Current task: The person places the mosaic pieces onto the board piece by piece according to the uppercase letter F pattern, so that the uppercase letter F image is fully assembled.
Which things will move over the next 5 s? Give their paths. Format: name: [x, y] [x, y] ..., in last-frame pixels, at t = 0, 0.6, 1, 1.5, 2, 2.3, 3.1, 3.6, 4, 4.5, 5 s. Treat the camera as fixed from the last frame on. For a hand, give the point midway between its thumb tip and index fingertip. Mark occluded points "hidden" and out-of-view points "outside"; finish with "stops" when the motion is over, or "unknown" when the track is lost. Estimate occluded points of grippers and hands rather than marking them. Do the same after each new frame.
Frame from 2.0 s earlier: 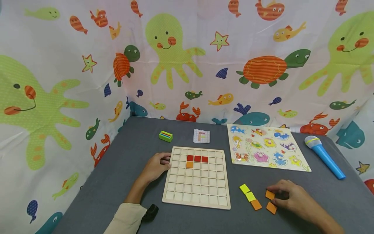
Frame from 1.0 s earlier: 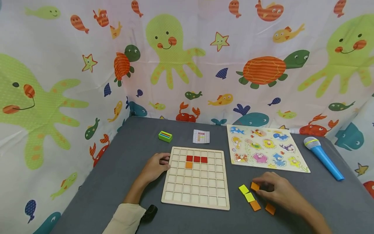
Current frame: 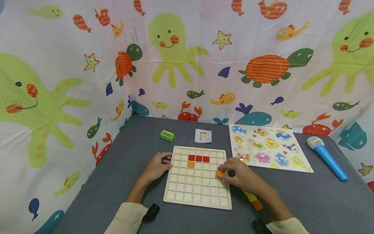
orange square mosaic tile: [220, 174] [205, 171] [197, 171] [192, 171] stops
right hand: [220, 173] [205, 170] [198, 170] [193, 170] [191, 170] [191, 171] [205, 175] [230, 181] [247, 189] [262, 195] [268, 201]

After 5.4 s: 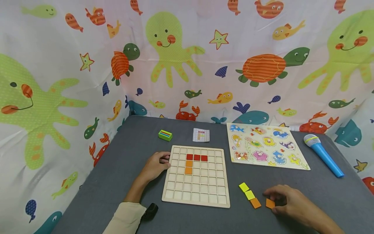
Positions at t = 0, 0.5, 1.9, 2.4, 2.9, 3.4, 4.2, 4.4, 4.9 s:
orange square mosaic tile: [270, 203] [270, 202] [233, 186] [215, 180] [202, 177] [191, 177] stops
right hand: [267, 200] [268, 200] [231, 185] [215, 180] [202, 177] [191, 177] [188, 177] [188, 177] [193, 176]

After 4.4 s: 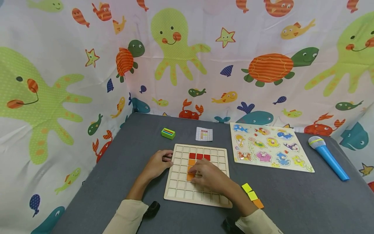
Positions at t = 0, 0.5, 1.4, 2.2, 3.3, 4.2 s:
orange square mosaic tile: [258, 203] [258, 203] hidden [257, 203] [259, 206] [245, 196]
right hand: [191, 176] [196, 176] [232, 187] [253, 197] [257, 204] [243, 195]

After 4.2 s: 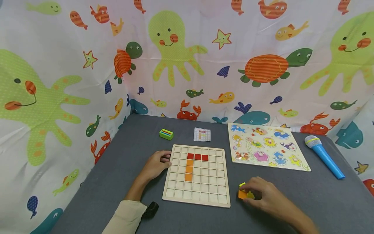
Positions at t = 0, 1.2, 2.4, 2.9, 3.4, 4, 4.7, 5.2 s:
orange square mosaic tile: [242, 195] [201, 187] [188, 185] stops
right hand: [240, 194] [202, 187] [188, 184] [189, 185] [198, 184] [226, 183] [243, 189] [246, 190]

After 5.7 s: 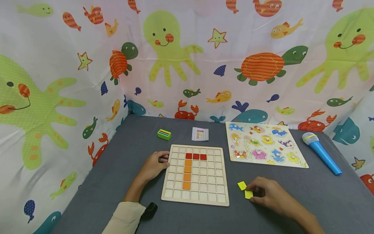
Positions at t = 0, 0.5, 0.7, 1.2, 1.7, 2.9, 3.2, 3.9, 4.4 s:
yellow square mosaic tile: [249, 194] [243, 190] [236, 188] [218, 181] [206, 175] [195, 170] stops
right hand: [247, 194] [241, 189] [235, 187] [217, 182] [206, 175] [197, 169] [196, 169] [206, 171] [223, 174]

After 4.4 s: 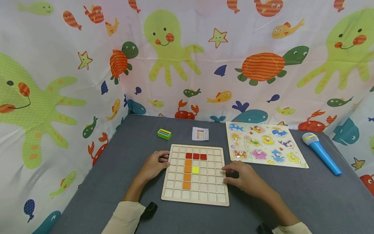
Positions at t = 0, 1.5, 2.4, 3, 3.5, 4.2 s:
yellow square mosaic tile: hidden [243, 187] [228, 180] [212, 174] [205, 170] hidden
right hand: [223, 174] [241, 187] [227, 180] [212, 174] [205, 171] unknown

